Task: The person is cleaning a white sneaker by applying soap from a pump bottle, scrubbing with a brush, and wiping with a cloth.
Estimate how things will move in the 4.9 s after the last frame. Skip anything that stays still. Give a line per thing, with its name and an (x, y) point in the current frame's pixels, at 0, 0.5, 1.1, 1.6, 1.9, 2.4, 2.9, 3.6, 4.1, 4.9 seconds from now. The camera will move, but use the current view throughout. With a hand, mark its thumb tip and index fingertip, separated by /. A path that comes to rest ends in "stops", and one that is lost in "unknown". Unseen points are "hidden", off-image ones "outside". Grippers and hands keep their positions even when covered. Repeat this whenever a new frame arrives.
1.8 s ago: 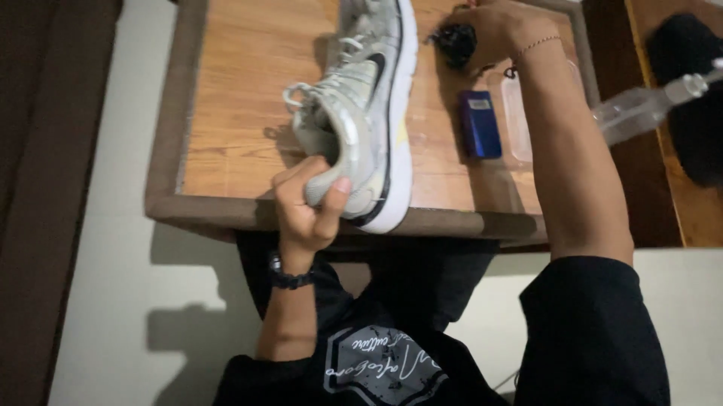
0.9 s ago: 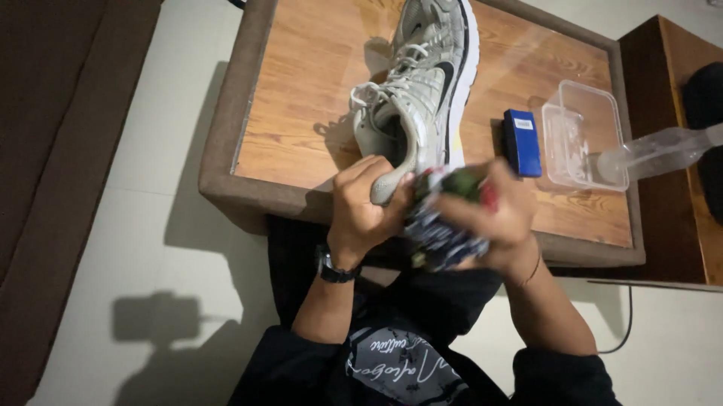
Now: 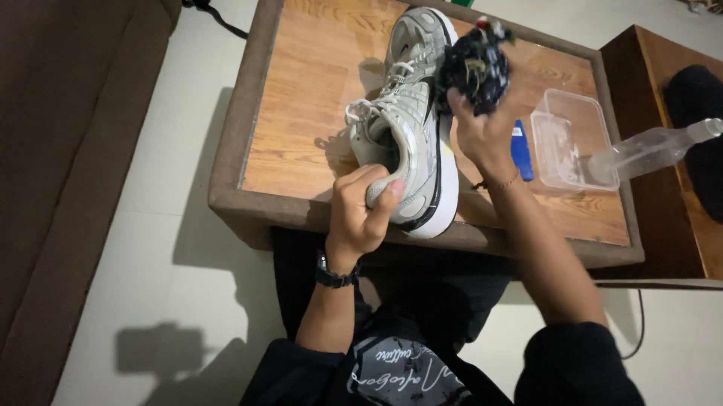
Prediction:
white sneaker with black swoosh: (407, 122) (414, 120) (421, 122) (416, 120) (413, 120) (415, 121) (410, 123) (419, 122) stops
dark patterned cloth with red patch: (474, 68) (477, 176) (511, 229) (477, 83) (463, 90) (526, 31) (460, 77) (448, 207) (416, 254) (468, 82)
right hand: (455, 92)/(496, 54) (448, 212)/(486, 169) (482, 166)/(523, 141) (458, 95)/(509, 51) (443, 142)/(452, 105) (495, 35)/(536, 16) (442, 113)/(448, 69) (460, 236)/(444, 214) (425, 280)/(415, 286) (458, 105)/(462, 64)

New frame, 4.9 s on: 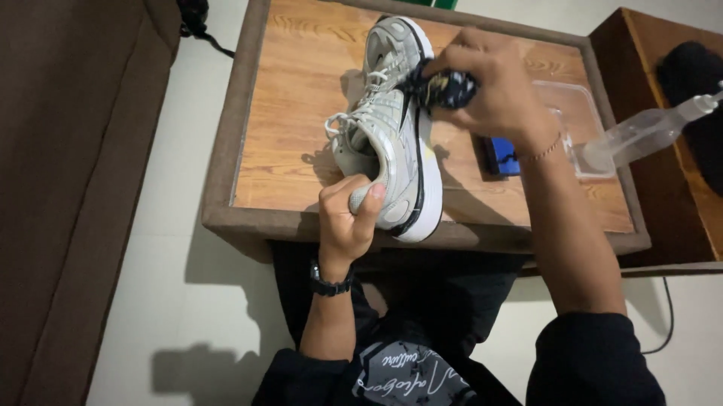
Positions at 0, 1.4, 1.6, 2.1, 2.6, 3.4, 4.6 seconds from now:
white sneaker with black swoosh: (392, 130) (381, 132) (380, 137) (393, 136) (399, 134) (404, 134) (412, 130)
dark patterned cloth with red patch: (441, 88) (436, 71) (430, 111) (459, 220) (500, 39) (502, 78) (502, 78)
blue scrub brush: (502, 155) (502, 155) (502, 155) (502, 155) (502, 155) (505, 138) (550, 137)
right hand: (433, 111)/(429, 73) (445, 80)/(424, 54) (442, 130)/(419, 109) (458, 256)/(434, 229) (501, 34)/(503, 7) (491, 148)/(500, 127) (533, 141)/(544, 121)

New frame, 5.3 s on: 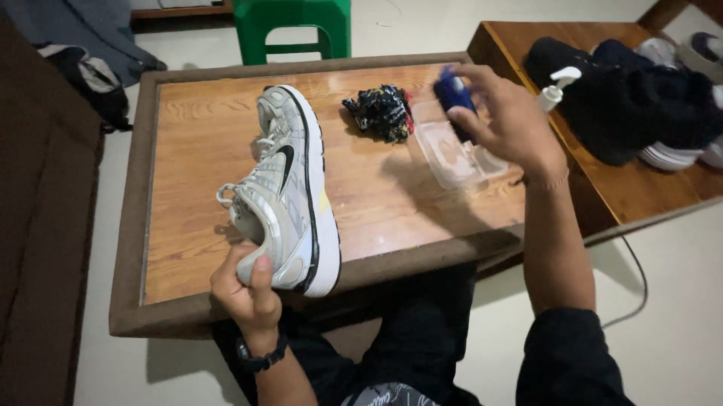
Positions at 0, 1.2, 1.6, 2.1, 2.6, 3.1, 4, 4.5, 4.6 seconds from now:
white sneaker with black swoosh: (287, 189) (302, 193) (294, 180) (298, 175) (286, 171) (285, 168) (272, 192) (285, 190) (285, 193)
blue scrub brush: (455, 101) (333, 224) (317, 241) (318, 200) (309, 194) (298, 222) (305, 190) (315, 212) (313, 212)
left hand: (263, 259)/(268, 262) (255, 221)/(280, 232) (279, 212)/(258, 197) (265, 180)/(257, 184) (261, 184)/(251, 179) (255, 189)/(249, 182) (264, 192)/(233, 210) (263, 199)/(236, 215) (265, 201)/(241, 214)
right hand: (455, 113)/(453, 67) (342, 257)/(315, 220) (342, 281)/(309, 257) (324, 255)/(299, 221) (315, 246)/(286, 201) (305, 258)/(278, 229) (311, 237)/(287, 203) (326, 261)/(298, 246) (325, 247)/(300, 240)

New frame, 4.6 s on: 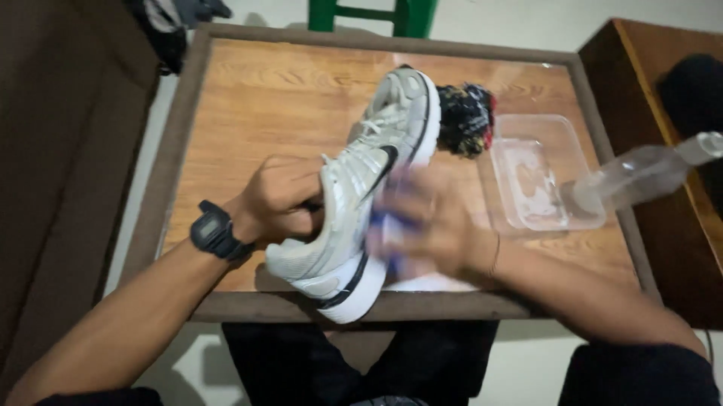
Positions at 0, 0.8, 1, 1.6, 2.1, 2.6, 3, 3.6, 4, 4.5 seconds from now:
white sneaker with black swoosh: (361, 192) (358, 191) (360, 193) (359, 193) (357, 188) (360, 192) (363, 194) (358, 198) (351, 202) (350, 205)
dark patterned cloth with red patch: (464, 120) (464, 120) (464, 120) (464, 120) (464, 120) (464, 120) (464, 120) (464, 120) (464, 120) (466, 134)
blue scrub brush: (393, 223) (395, 228) (398, 210) (399, 199) (393, 218) (395, 215) (396, 223) (433, 158) (445, 193) (459, 194)
left hand: (338, 197)/(310, 207) (339, 193)/(304, 207) (338, 197)/(304, 209) (335, 193)/(300, 207) (335, 193)/(303, 206) (339, 191)/(300, 206) (340, 197)/(306, 209) (333, 191)/(297, 207) (331, 195)/(300, 203) (323, 195)/(319, 191)
right hand: (397, 263)/(370, 250) (403, 267)/(374, 248) (400, 265)/(371, 243) (399, 254)/(369, 233) (400, 280)/(361, 271) (398, 266)/(371, 267) (402, 287)/(366, 278) (428, 174)/(405, 163) (438, 184)/(436, 154) (453, 134)/(435, 109)

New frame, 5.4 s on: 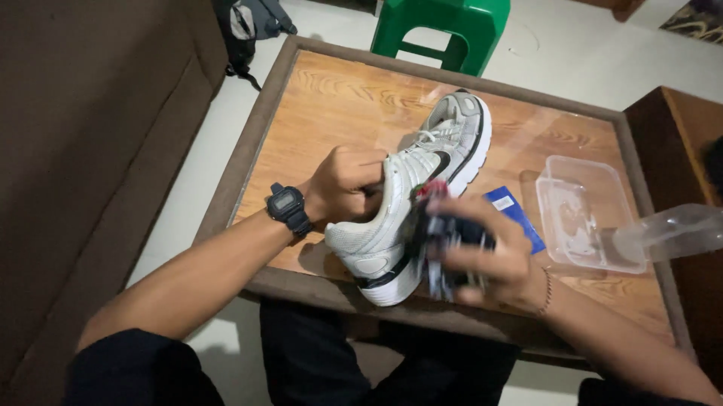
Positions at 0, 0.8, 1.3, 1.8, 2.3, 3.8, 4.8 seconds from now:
white sneaker with black swoosh: (412, 194) (418, 187) (429, 188) (418, 191) (425, 188) (415, 194) (417, 195)
dark patterned cloth with red patch: (450, 239) (472, 181) (426, 272) (482, 177) (451, 219) (466, 183) (460, 203)
left hand: (397, 184)/(372, 192) (403, 182)/(374, 191) (411, 181)/(382, 188) (407, 179)/(374, 188) (405, 178)/(376, 189) (403, 178)/(374, 191) (422, 182)/(383, 191)
right hand: (449, 296)/(424, 261) (437, 261)/(421, 222) (421, 297)/(421, 294) (465, 202)/(497, 133) (447, 239)/(433, 225) (449, 193)/(472, 181) (438, 212)/(459, 195)

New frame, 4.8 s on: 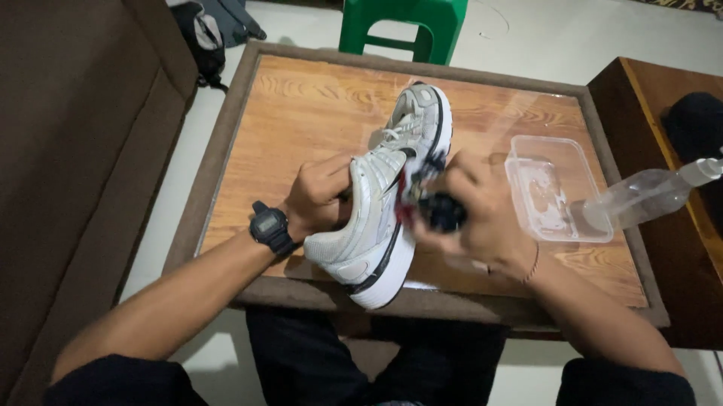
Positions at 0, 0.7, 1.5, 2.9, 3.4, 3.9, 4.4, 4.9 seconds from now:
dark patterned cloth with red patch: (430, 197) (443, 168) (413, 205) (476, 145) stops
blue scrub brush: (492, 187) (492, 187) (492, 187) (469, 195) (559, 163) (548, 161) (542, 183) (551, 168)
right hand: (410, 209)/(428, 189) (428, 181)/(436, 158) (412, 219)/(407, 192) (471, 217)/(462, 173) (545, 164)/(550, 131) (531, 163)/(540, 136) (521, 191)/(525, 158) (536, 174)/(534, 140)

